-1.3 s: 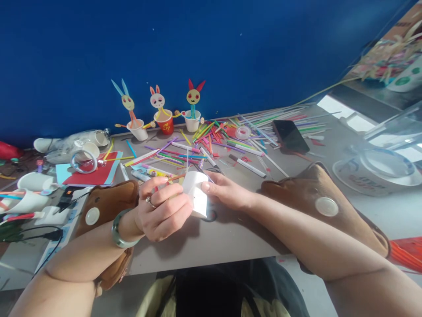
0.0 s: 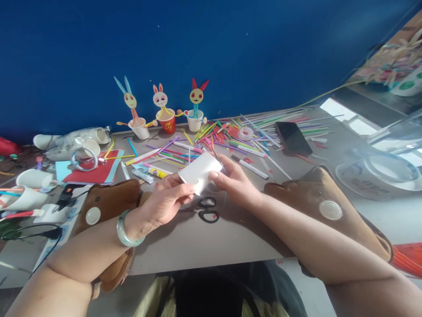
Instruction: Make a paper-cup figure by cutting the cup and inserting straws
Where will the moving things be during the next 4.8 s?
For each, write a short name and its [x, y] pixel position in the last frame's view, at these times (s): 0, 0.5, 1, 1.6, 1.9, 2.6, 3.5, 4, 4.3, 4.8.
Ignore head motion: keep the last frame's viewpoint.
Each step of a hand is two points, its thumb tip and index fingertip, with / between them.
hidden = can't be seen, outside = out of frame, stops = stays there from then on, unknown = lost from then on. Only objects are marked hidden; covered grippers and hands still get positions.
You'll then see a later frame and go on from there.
white paper cup: [200, 172] [203, 165] [201, 172] [198, 164] [194, 156] [207, 166] [177, 162] [177, 164] stops
small black thread snips: [215, 154] [238, 161] [221, 158] [225, 163] [216, 181] [229, 157] [213, 174] [209, 174] stops
left hand: [199, 186]/[197, 181] [201, 185]/[197, 185] [202, 187]/[201, 184] [199, 182]/[199, 179] [192, 173]/[192, 177] [190, 170]/[190, 184] [188, 172]/[181, 157] [191, 176]/[180, 160] [193, 180]/[177, 161] [193, 180]/[177, 161]
right hand: [208, 171]/[204, 157] [218, 174]/[218, 155] [214, 163]/[208, 156] [210, 167]/[217, 154] [208, 186]/[209, 175] [209, 170]/[223, 166] [209, 179]/[213, 178] [207, 182]/[214, 183] [206, 181]/[213, 186] [207, 180]/[215, 188]

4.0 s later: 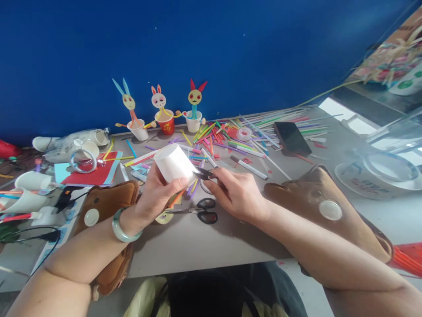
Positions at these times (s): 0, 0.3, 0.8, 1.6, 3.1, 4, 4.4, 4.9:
white paper cup: [175, 166] [174, 167] [173, 167] [172, 170] [179, 171] [184, 178] [186, 181] [189, 183]
small black thread snips: [207, 175] [206, 176] [207, 176] [208, 177] [208, 179] [208, 189] [207, 191] [206, 193]
left hand: [189, 177]/[178, 162] [191, 181]/[175, 162] [191, 181]/[175, 162] [194, 187]/[167, 157] [186, 180]/[185, 168] unknown
right hand: [205, 183]/[212, 184] [204, 182]/[212, 187] [205, 181]/[214, 189] [203, 182]/[213, 189] [210, 186]/[216, 190] [210, 195]/[218, 198] [211, 196]/[218, 201] [211, 200]/[212, 200]

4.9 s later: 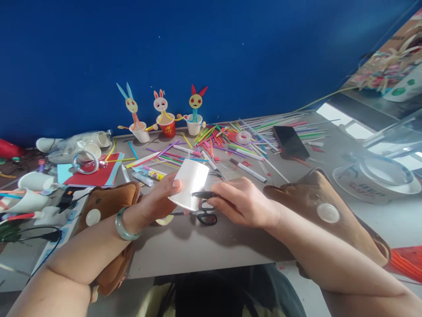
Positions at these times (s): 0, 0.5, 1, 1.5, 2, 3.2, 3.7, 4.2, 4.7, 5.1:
white paper cup: [189, 184] [191, 187] [203, 175] [196, 169] [195, 169] [196, 172] [196, 173] [194, 184] [193, 179] [192, 178]
small black thread snips: [206, 195] [223, 172] [226, 162] [223, 162] [209, 177] [208, 181] stops
left hand: [183, 181]/[198, 176] [185, 168]/[205, 181] [174, 161]/[185, 169] [187, 175]/[185, 182] [190, 181]/[183, 185] [190, 183]/[186, 186] [190, 182]/[187, 187] [184, 172]/[182, 182] [183, 178]/[185, 184] [184, 180]/[183, 185]
right hand: [210, 201]/[211, 201] [211, 189]/[224, 179] [200, 189]/[217, 169] [216, 172]/[217, 166] [206, 185]/[216, 188] [207, 187]/[215, 191] [208, 186]/[218, 192] [208, 187]/[219, 191] [207, 188]/[217, 193] [207, 188]/[215, 193]

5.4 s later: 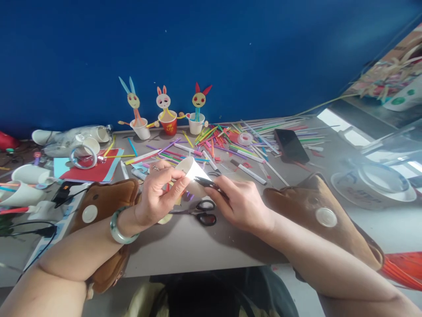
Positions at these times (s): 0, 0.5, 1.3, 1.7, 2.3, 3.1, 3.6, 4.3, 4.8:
white paper cup: [194, 178] [195, 183] [193, 192] [190, 184] [194, 193] [192, 201] [183, 212] [178, 226] [176, 234]
small black thread snips: [208, 183] [209, 185] [207, 188] [208, 187] [208, 187] [207, 193] [206, 197] [202, 211] [201, 217]
left hand: [186, 179]/[185, 185] [187, 178]/[184, 188] [187, 175]/[182, 188] [188, 181]/[185, 189] [189, 175]/[182, 191] [188, 176]/[181, 191] [194, 180]/[184, 196] [199, 197]/[187, 210] [202, 204]/[185, 216]
right hand: [208, 188]/[216, 194] [209, 190]/[218, 197] [208, 192]/[218, 197] [209, 192]/[218, 197] [208, 193]/[221, 199] [209, 197]/[220, 204] [208, 200]/[218, 202] [206, 214]/[219, 215] [206, 222]/[220, 223]

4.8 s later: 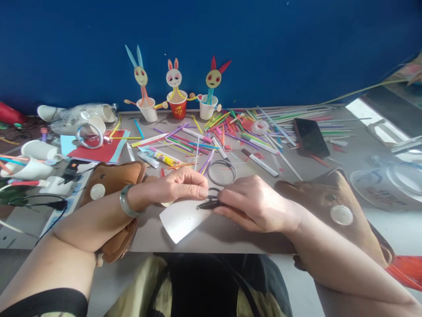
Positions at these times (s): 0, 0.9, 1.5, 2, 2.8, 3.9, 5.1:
white paper cup: [185, 218] [211, 192] [211, 177] [211, 183] [212, 188] [213, 191] [208, 166]
small black thread snips: [210, 204] [230, 166] [221, 170] [221, 172] [222, 175] [222, 175] [235, 169]
left hand: [214, 191]/[194, 202] [212, 173]/[202, 184] [208, 163]/[204, 171] [208, 167]/[205, 174] [209, 171]/[207, 178] [208, 171]/[205, 177] [217, 191]/[210, 154]
right hand: [217, 209]/[230, 211] [218, 176]/[224, 178] [219, 176]/[226, 177] [223, 177]/[229, 181] [224, 180]/[231, 183] [225, 178]/[232, 185] [212, 187]/[214, 155]

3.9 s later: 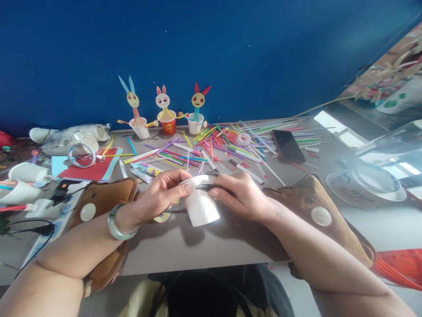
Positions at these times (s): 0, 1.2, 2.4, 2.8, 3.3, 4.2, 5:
white paper cup: [200, 202] [195, 178] [165, 139] [158, 143] [153, 148] [173, 172] [197, 185]
small black thread snips: [208, 187] [220, 180] hidden hidden hidden hidden hidden
purple and yellow straws: [196, 177] [196, 177] [196, 177] [196, 177] [196, 177] [203, 165] [225, 154]
left hand: [194, 184]/[193, 189] [204, 202]/[197, 167] [171, 141]/[159, 128] [162, 141]/[152, 129] [154, 145]/[152, 139] [166, 169]/[189, 160] [200, 192]/[205, 175]
right hand: [210, 189]/[218, 195] [199, 198]/[201, 167] [227, 167]/[226, 161] [219, 166]/[218, 162] [206, 173]/[202, 166] [211, 167]/[203, 166] [210, 166]/[206, 166]

